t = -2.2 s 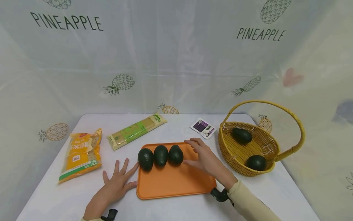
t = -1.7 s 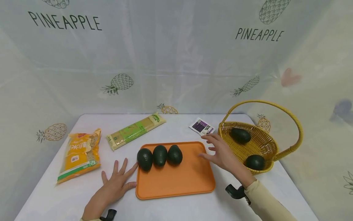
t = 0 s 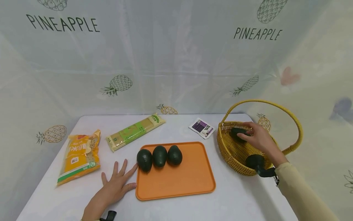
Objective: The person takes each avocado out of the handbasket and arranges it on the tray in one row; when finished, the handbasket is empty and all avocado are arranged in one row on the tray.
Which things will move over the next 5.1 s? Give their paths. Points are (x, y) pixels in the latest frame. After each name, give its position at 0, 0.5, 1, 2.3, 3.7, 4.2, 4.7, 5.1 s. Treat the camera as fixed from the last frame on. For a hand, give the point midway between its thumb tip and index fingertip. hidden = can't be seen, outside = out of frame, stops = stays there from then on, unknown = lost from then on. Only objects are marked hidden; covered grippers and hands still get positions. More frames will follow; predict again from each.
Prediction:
dark green avocado: (239, 134) (240, 135) (240, 134) (240, 131) (231, 129) (222, 131) (214, 134) (205, 141)
right hand: (243, 130) (243, 132) (243, 133) (243, 130) (232, 128) (223, 130) (213, 135) (204, 139)

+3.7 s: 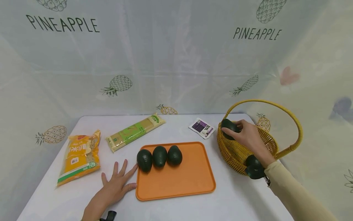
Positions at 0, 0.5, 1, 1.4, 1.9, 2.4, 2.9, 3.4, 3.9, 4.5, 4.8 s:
dark green avocado: (231, 129) (222, 131) (214, 134) (205, 141) (196, 146) (191, 153) (189, 156) stops
right hand: (232, 128) (223, 130) (213, 135) (204, 139) (194, 145) (189, 151) (187, 155) (189, 153) (199, 150) (221, 143) (228, 143)

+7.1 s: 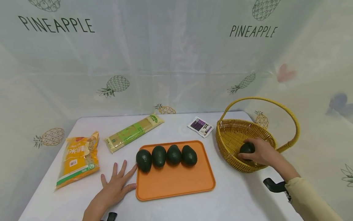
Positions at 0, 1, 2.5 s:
dark green avocado: (248, 150) (232, 149) (205, 153)
right hand: (244, 152) (226, 150) (200, 157)

